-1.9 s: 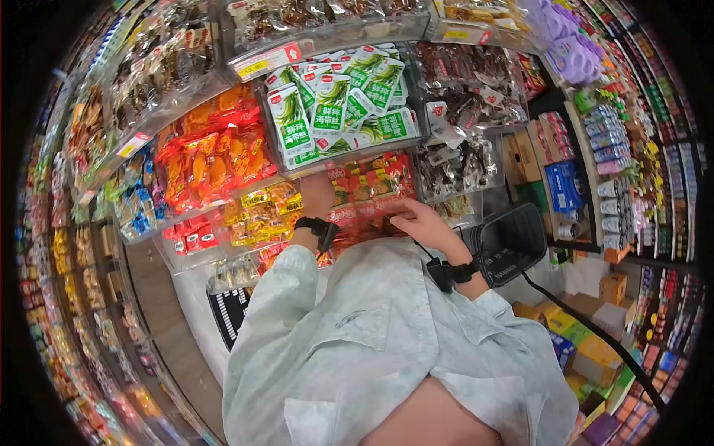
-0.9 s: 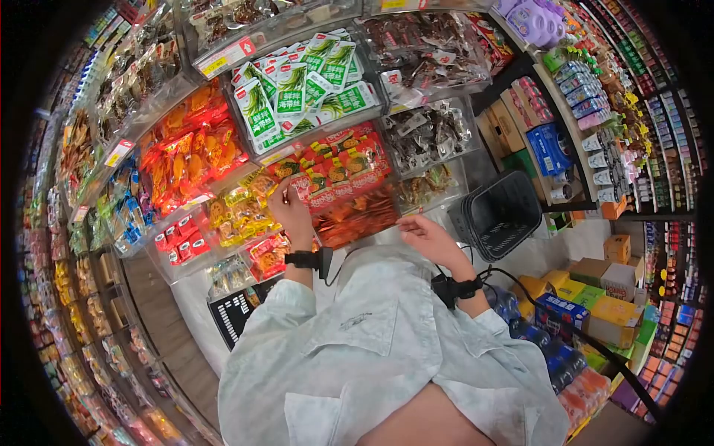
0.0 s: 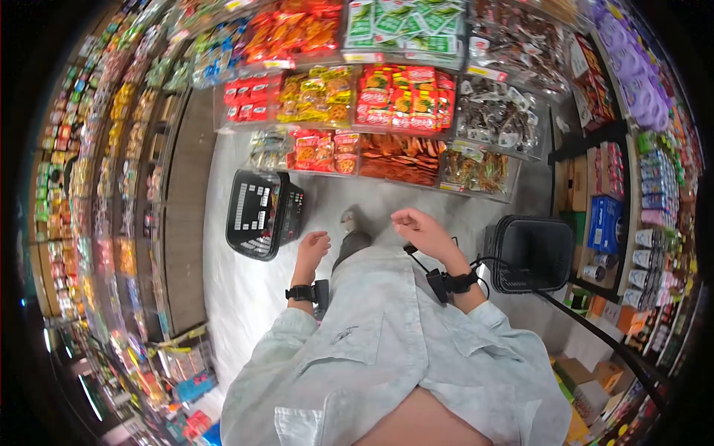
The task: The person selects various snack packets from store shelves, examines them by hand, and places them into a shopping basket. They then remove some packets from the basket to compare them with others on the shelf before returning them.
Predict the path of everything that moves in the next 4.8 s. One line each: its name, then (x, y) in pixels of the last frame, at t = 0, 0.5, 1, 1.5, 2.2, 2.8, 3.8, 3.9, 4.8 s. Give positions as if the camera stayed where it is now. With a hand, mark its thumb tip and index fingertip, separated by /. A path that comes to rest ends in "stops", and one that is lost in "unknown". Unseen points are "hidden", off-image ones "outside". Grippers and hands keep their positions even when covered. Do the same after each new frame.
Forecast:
green and white kelp snack packet: hidden hidden hidden hidden hidden hidden (266, 201) (257, 203) (194, 209)
red hot pot snack packet: hidden hidden hidden hidden hidden (273, 192) (268, 192) (257, 193) (202, 189)
yellow lotus root snack packet: hidden hidden hidden hidden hidden (273, 200) hidden hidden (195, 190)
left hand: (327, 238)/(327, 234) (282, 265)/(285, 261) (245, 269)/(251, 267) (238, 281)/(244, 279) (242, 236)/(247, 236) (276, 196)/(274, 206) (265, 197)/(271, 199) (256, 199)/(259, 200) (197, 208)/(197, 194)
right hand: (397, 227)/(395, 219) (257, 277)/(238, 261) (148, 329)/(138, 328) (149, 265)/(142, 265) (211, 187)/(211, 185) (258, 186)/(261, 185) (251, 186)/(253, 185) (240, 184)/(242, 183) (198, 196)/(203, 186)

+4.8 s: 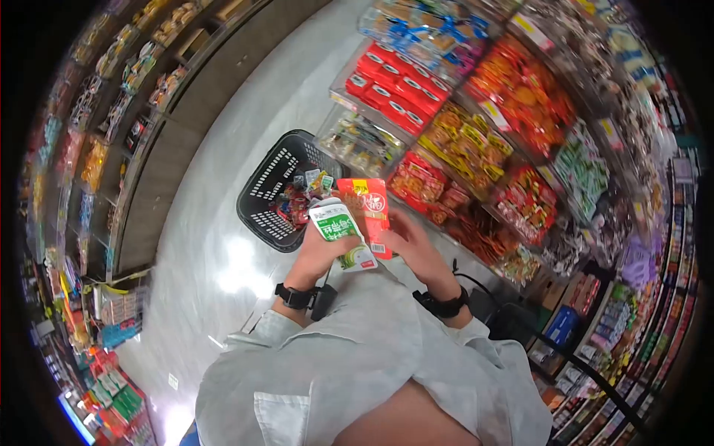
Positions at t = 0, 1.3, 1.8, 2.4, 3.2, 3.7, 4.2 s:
green and white kelp snack packet: (340, 234) (365, 271) (402, 304) (383, 269) (395, 257) (348, 249) (377, 283)
red hot pot snack packet: (369, 214) (372, 247) (399, 284) (376, 249) (387, 240) (336, 230) (375, 259)
yellow lotus root snack packet: (353, 207) hidden (384, 298) (372, 272) (387, 264) (336, 251) (360, 267)
small red snack packet: hidden hidden (322, 220) hidden hidden (316, 229) (313, 245)
left hand: (358, 244)/(349, 211) (362, 277)/(367, 249) (313, 245)/(319, 247) (336, 236)/(332, 236) (337, 242)/(337, 243) (325, 231)/(326, 229) (311, 243)/(314, 243)
right hand: (379, 235)/(374, 211) (351, 279)/(373, 261) (386, 306)/(396, 297) (371, 273)/(384, 267) (384, 266)/(395, 259) (337, 258)/(346, 241) (364, 288)/(373, 262)

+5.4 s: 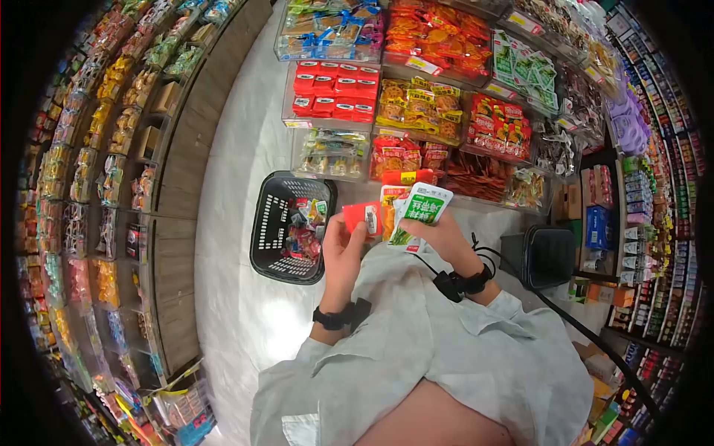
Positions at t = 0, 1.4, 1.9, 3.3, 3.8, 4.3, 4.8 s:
green and white kelp snack packet: (419, 214) (455, 167) (442, 156) (470, 186) (506, 225) (527, 225) (500, 202)
green and white kelp snack packet: hidden hidden hidden (466, 161) (515, 202) (526, 191) (461, 170)
red hot pot snack packet: (406, 178) (456, 132) (445, 122) (478, 144) (524, 187) (521, 165) (501, 145)
yellow lotus root snack packet: (390, 210) (442, 146) (425, 132) (460, 154) (507, 195) (515, 179) (444, 149)
small red snack packet: (361, 219) (386, 125) (351, 89) hidden hidden hidden hidden
left hand: (364, 224)/(361, 213) (378, 121)/(374, 123) (354, 97)/(349, 94) (448, 150)/(451, 139) (520, 212)/(515, 196) (526, 192)/(517, 179) (459, 165)/(453, 158)
right hand: (402, 224)/(401, 204) (450, 154)/(449, 150) (428, 137)/(436, 136) (470, 170)/(472, 164) (518, 216)/(515, 208) (535, 214)/(532, 213) (505, 192)/(502, 191)

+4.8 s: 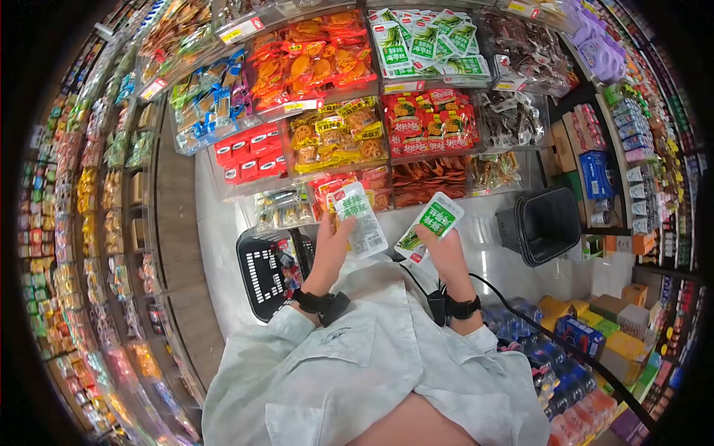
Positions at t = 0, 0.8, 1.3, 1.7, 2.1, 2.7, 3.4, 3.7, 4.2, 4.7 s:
green and white kelp snack packet: (431, 227) (383, 170) (429, 51) (441, 30) stops
green and white kelp snack packet: (360, 220) (341, 185) (378, 157) (395, 170) (414, 192) (435, 223) (483, 201) (484, 169) (457, 79) (458, 50)
red hot pot snack packet: (402, 176) (371, 163) (361, 136) (362, 159) (386, 162) (402, 205) (471, 214) (457, 174) (429, 85) (429, 111)
yellow lotus root snack packet: (334, 205) (351, 157) (361, 129) (373, 155) (381, 183) (412, 237) (495, 236) (478, 195) (445, 95) (443, 120)
left hand: (353, 218)/(350, 207) (325, 172)/(337, 160) (373, 144)/(369, 134) (393, 159)/(382, 146) (394, 188)/(385, 179) (410, 234)/(412, 218) (499, 235)/(494, 224) (481, 192)/(479, 185) (448, 93)/(446, 88) (444, 119)/(438, 112)
right hand: (419, 228)/(419, 224) (374, 180)/(384, 174) (435, 70)/(445, 62) (411, 131)/(410, 121) (420, 205)/(421, 190) (446, 230)/(452, 222) (505, 224)/(499, 212) (496, 189)/(495, 179) (473, 85)/(473, 79) (472, 104)/(467, 99)

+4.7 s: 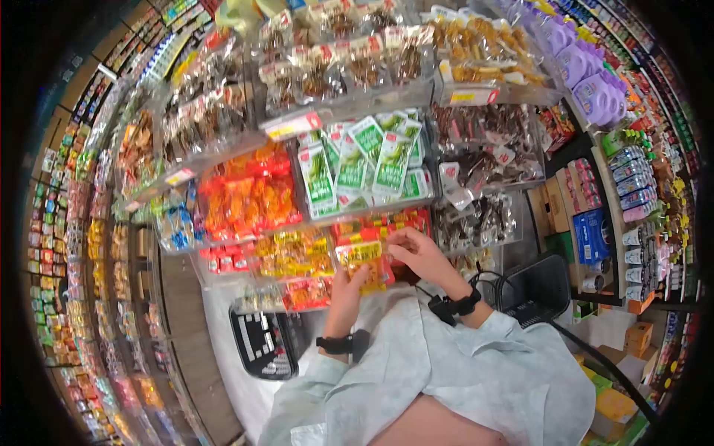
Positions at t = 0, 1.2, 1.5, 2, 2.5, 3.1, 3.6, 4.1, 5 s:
red hot pot snack packet: (366, 236) (414, 301) (433, 314) (430, 322) (419, 291) (377, 232) (377, 232) (377, 232) hidden
yellow lotus root snack packet: (363, 265) (368, 313) (399, 362) (439, 376) (408, 343) (371, 273) (399, 287) (412, 346) (332, 398)
left hand: (363, 266)/(361, 253) (365, 311)/(372, 304) (395, 339)/(412, 338) (449, 353)/(448, 342) (413, 321)/(414, 322) (364, 279)/(368, 267) (392, 299)/(393, 286) (412, 362)/(405, 346) (328, 409)/(325, 398)
right hand: (392, 250)/(390, 240) (407, 315)/(411, 305) (436, 331)/(440, 316) (452, 348)/(453, 337) (434, 310)/(430, 298) (392, 287)/(395, 271) (410, 297)/(413, 286) (421, 346)/(417, 335) (340, 404)/(341, 398)

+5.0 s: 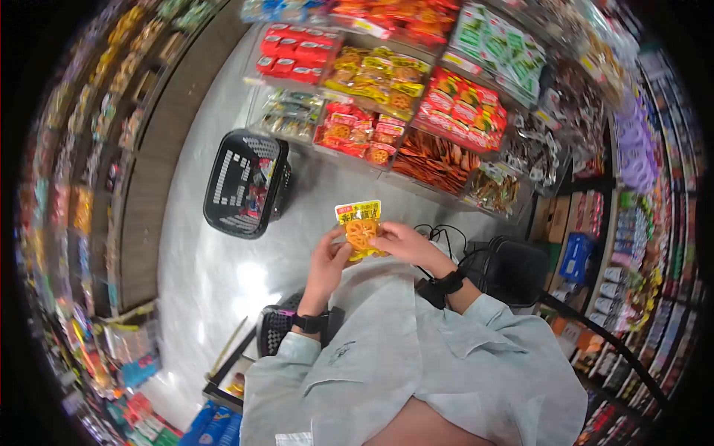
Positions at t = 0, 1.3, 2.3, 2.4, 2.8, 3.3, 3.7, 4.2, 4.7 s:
yellow lotus root snack packet: (360, 230) (361, 69) hidden hidden hidden hidden hidden hidden hidden
left hand: (348, 245)/(347, 231) (351, 93)/(340, 75) (270, 223)/(276, 219) (269, 260)/(272, 259) (276, 256)/(278, 260) (319, 272)/(322, 273) (313, 281)/(316, 281) (250, 241)/(252, 241) (237, 207)/(239, 210)
right hand: (372, 240)/(368, 237) (364, 79)/(366, 77) (300, 196)/(301, 196) (304, 225)/(304, 223) (337, 226)/(335, 221) (386, 234)/(381, 230) (369, 237)/(364, 233) (309, 190)/(310, 189) (280, 176)/(282, 177)

